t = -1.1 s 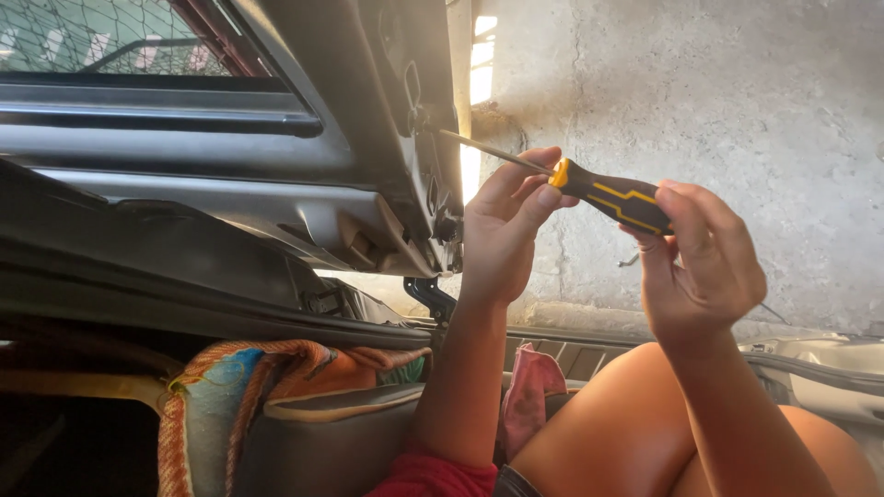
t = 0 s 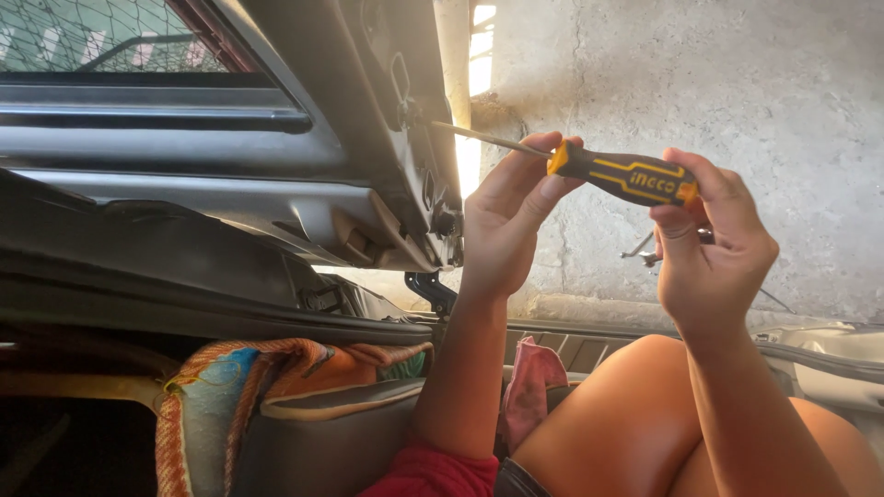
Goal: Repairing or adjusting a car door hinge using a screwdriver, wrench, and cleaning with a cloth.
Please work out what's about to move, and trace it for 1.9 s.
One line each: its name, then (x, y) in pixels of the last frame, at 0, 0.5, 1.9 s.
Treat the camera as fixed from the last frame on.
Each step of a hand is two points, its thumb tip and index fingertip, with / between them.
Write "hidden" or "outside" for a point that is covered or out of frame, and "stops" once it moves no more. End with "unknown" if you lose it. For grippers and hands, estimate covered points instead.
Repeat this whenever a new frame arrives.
right hand: (665, 196)/(671, 161) (633, 226)/(659, 166) (641, 203)/(662, 162)

